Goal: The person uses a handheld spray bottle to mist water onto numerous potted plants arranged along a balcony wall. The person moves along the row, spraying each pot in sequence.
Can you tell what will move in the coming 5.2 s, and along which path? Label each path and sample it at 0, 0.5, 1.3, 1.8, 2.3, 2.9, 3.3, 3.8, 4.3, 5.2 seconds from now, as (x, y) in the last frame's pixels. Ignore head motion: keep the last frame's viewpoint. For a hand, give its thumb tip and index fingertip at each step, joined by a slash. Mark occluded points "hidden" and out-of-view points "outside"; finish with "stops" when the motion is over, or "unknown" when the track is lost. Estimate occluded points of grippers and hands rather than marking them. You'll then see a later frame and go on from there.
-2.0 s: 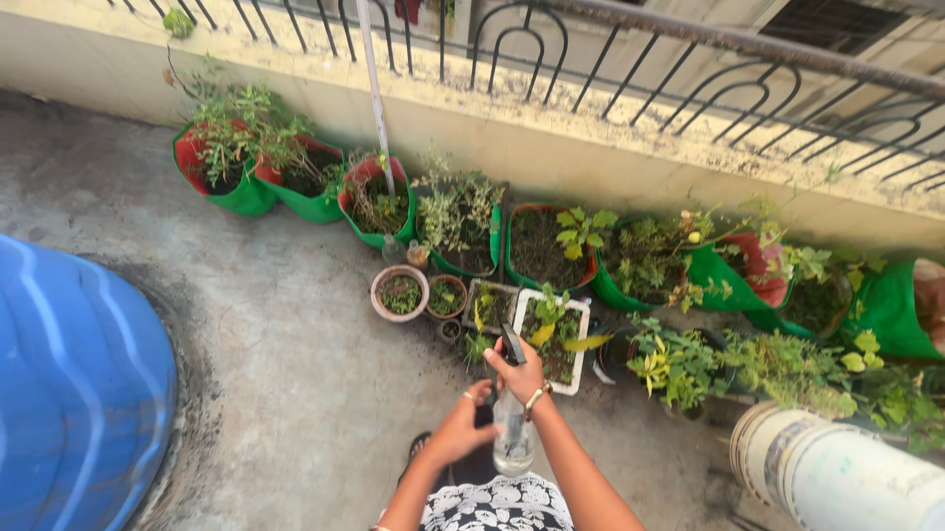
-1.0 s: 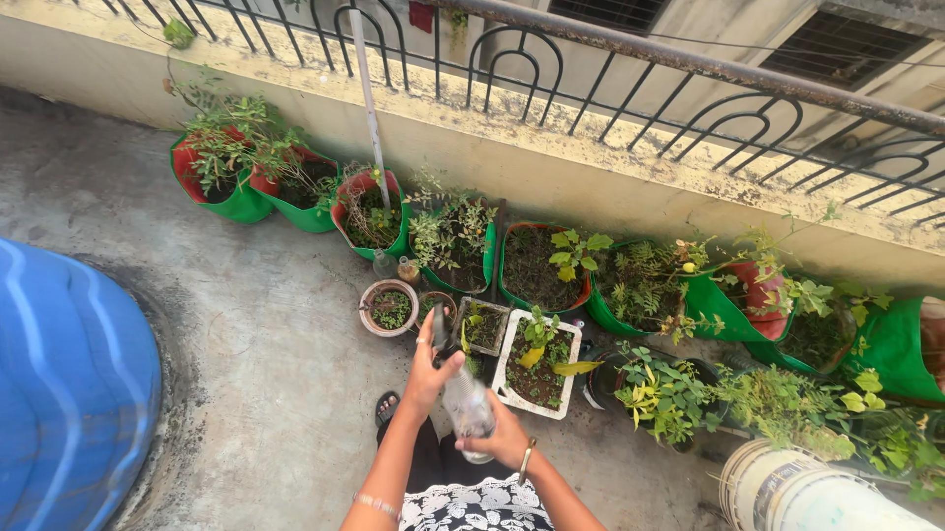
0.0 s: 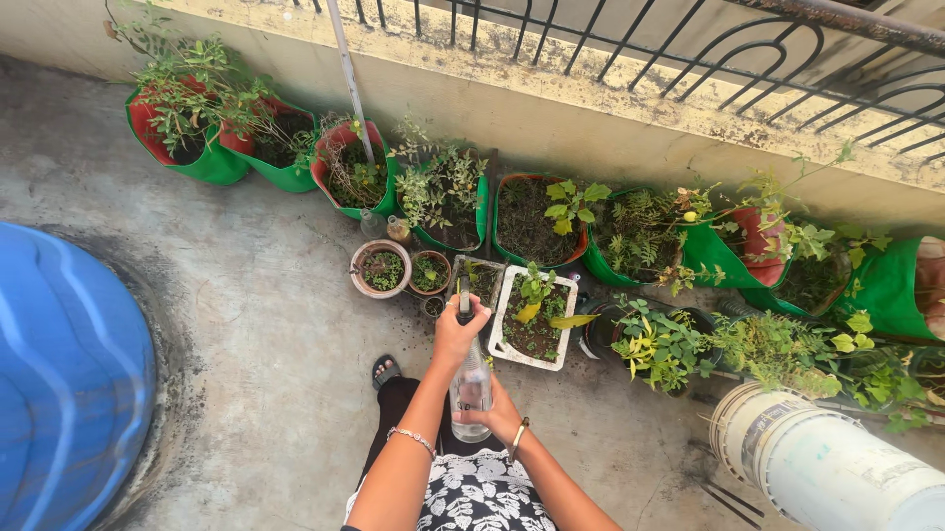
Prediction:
clear spray bottle with black nozzle: (470, 378) (389, 360) (303, 261) (284, 197) (221, 149) (196, 137) (187, 124) (182, 129) (171, 135) (169, 176)
left hand: (485, 310)/(477, 310) (430, 301)/(420, 300) (362, 243)/(358, 235) (338, 191)/(348, 187) (278, 162)/(284, 159) (249, 145)/(263, 143) (241, 105)/(249, 102) (249, 124)/(253, 123) (240, 139)/(242, 138) (220, 201)/(242, 199)
right hand: (456, 418)/(467, 373) (368, 391)/(389, 363) (258, 273)/(294, 254) (246, 198)/(293, 198) (181, 132)/(231, 149) (160, 129)/(212, 141) (154, 130)/(209, 140) (147, 122)/(199, 141) (131, 120)/(182, 147) (134, 154)/(175, 176)

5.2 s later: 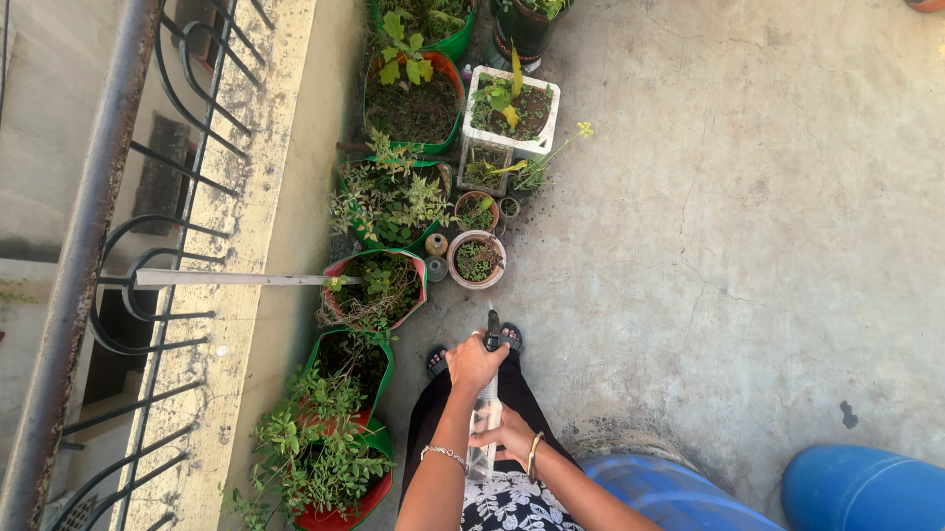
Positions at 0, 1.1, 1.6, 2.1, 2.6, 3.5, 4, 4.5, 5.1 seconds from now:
clear spray bottle with black nozzle: (486, 407) (458, 519) outside outside outside outside outside outside outside
left hand: (508, 348)/(491, 340) (437, 449)/(426, 447) (407, 485)/(397, 489) outside outside outside outside outside outside
right hand: (475, 439)/(477, 410) outside/(461, 510) outside outside outside outside outside outside outside

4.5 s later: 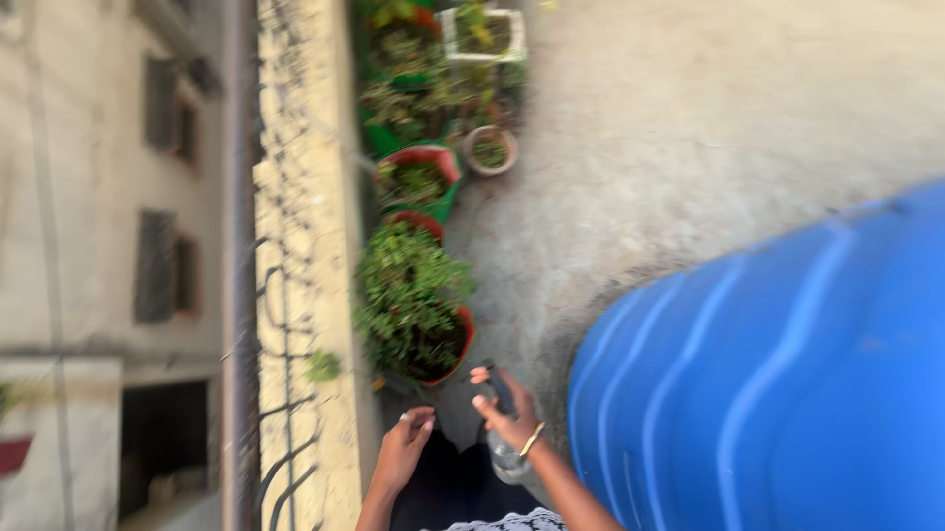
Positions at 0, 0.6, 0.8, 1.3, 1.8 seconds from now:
clear spray bottle with black nozzle: (505, 434) (522, 437) (523, 441) (536, 487) (517, 494)
left hand: (427, 424)/(429, 412) (486, 367)/(488, 367) (477, 376)/(477, 357) (401, 446)/(394, 423) (392, 464)/(390, 441)
right hand: (477, 399)/(478, 376) (486, 410)/(489, 376) (489, 413)/(496, 389) (493, 431)/(505, 431) (477, 431)/(490, 433)

